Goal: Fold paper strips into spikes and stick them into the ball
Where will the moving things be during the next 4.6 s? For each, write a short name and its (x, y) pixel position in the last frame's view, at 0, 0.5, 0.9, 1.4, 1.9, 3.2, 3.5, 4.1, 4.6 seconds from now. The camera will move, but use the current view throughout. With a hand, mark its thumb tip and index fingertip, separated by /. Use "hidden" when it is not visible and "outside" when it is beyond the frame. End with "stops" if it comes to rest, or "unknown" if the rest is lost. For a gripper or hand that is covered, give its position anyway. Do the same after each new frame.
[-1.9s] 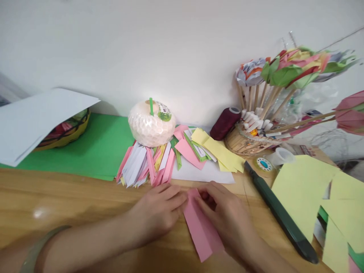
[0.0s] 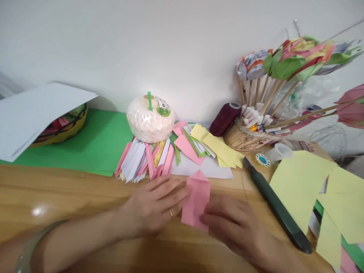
pink paper strip: (196, 200) (195, 189) (195, 188) (194, 188) (195, 188) (207, 216) (204, 222) (198, 223) (199, 224)
left hand: (177, 204)/(191, 197) (181, 211)/(186, 206) (182, 212)/(180, 214) (182, 210)/(190, 203) (182, 212)/(187, 208) (185, 209)/(191, 205) (184, 208)/(190, 204) stops
right hand: (213, 218)/(202, 224) (202, 207)/(197, 207) (199, 200)/(198, 210) (199, 199)/(202, 209) (199, 200)/(200, 207) (206, 191)/(204, 191) (201, 195)/(199, 203) (202, 201)/(193, 199) (205, 208)/(190, 200)

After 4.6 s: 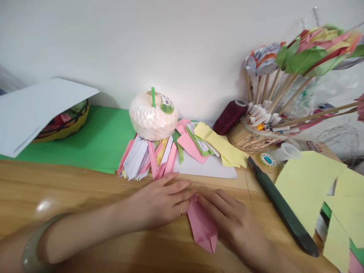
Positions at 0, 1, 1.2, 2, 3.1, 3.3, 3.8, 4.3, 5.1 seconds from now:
pink paper strip: (202, 224) (198, 197) (196, 194) stops
left hand: (184, 206)/(192, 201) (179, 207)/(182, 200) (179, 207)/(180, 204) (182, 193)/(181, 199) (184, 193)/(183, 200) (183, 192)/(183, 199) (181, 190)/(180, 197) (180, 190)/(180, 197) (176, 204)/(180, 205)
right hand: (209, 209)/(194, 200) (221, 204)/(217, 209) (221, 199)/(209, 197) (213, 198)/(206, 198) (210, 196)/(208, 203) (209, 195)/(209, 203) (208, 191)/(212, 201) (209, 193)/(213, 200) (225, 204)/(208, 201)

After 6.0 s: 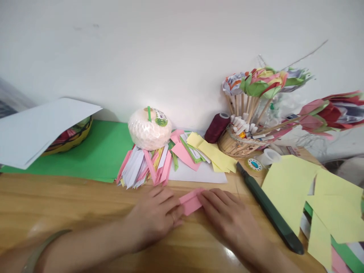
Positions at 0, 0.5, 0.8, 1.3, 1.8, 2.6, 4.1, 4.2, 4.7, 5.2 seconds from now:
pink paper strip: (191, 202) (190, 201) (190, 202) (189, 198) (190, 198) (191, 198) (187, 198) (187, 196) (190, 194) (189, 194)
left hand: (185, 210)/(181, 210) (181, 203)/(181, 202) (179, 201)/(178, 203) (180, 200)/(180, 204) (179, 197)/(178, 205) (177, 194)/(179, 197) (177, 211)/(187, 203) (176, 213)/(187, 204) (174, 219)/(186, 206) (174, 219)/(184, 206)
right hand: (207, 207)/(197, 198) (204, 209)/(198, 208) (205, 205)/(196, 201) (206, 201)/(201, 206) (205, 198)/(203, 207) (203, 196)/(204, 205) (194, 199)/(183, 196) (196, 199)/(187, 195) (199, 188)/(199, 193) (199, 187)/(199, 194)

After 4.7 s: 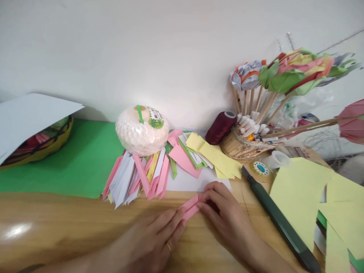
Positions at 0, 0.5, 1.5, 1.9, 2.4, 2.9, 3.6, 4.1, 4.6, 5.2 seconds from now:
pink paper strip: (190, 207) (189, 208) (184, 214) (190, 220) (187, 217) (188, 217) (183, 229) (189, 228) (189, 227) (149, 167)
left hand: (172, 240)/(186, 222) (172, 241)/(184, 223) (174, 248)/(179, 225) (184, 226)/(182, 225) (180, 212)/(176, 221) (174, 214)/(175, 218) (187, 226)/(187, 232) (181, 226)/(184, 234) (164, 223)/(174, 236) (136, 181)/(137, 182)
right hand: (201, 200)/(200, 206) (200, 198)/(201, 208) (203, 236)/(191, 206) (199, 230)/(199, 231) (195, 209)/(198, 216) (199, 211)/(202, 216) (194, 234)/(188, 239) (204, 233)/(201, 241) (221, 231)/(206, 235) (223, 196)/(213, 196)

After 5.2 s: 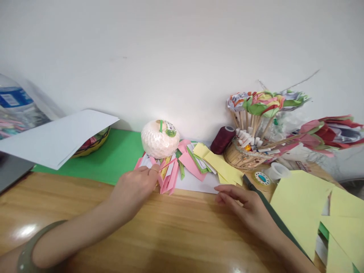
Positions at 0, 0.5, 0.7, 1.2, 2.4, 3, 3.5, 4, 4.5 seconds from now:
pink paper strip: (192, 166) (191, 165) (192, 165) (196, 212) (198, 211) stops
left hand: (154, 175)/(154, 177) (180, 208)/(172, 215) (180, 215)/(175, 221) (186, 218)/(186, 219) (177, 208)/(181, 212) (183, 206)/(183, 218) (183, 205)/(182, 216) (180, 203)/(182, 210) (182, 203)/(183, 210)
right hand: (222, 193)/(215, 194) (201, 182)/(200, 181) (201, 174)/(198, 176) (212, 224)/(207, 227) (215, 207)/(213, 198) (213, 204)/(218, 213) stops

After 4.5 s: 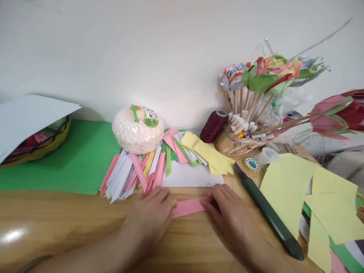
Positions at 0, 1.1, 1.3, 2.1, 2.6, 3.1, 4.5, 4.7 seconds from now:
left hand: (170, 202)/(172, 209) (182, 235)/(191, 215) (177, 244)/(185, 221) (180, 228)/(188, 213) (167, 240)/(178, 222) (173, 226)/(175, 221) (152, 199)/(166, 182) (171, 220)/(177, 179)
right hand: (204, 197)/(210, 208) (203, 229)/(191, 215) (205, 231)/(191, 216) (209, 230)/(191, 214) (228, 215)/(209, 202) (201, 228)/(189, 216) (197, 203)/(190, 211) (194, 211)/(192, 223)

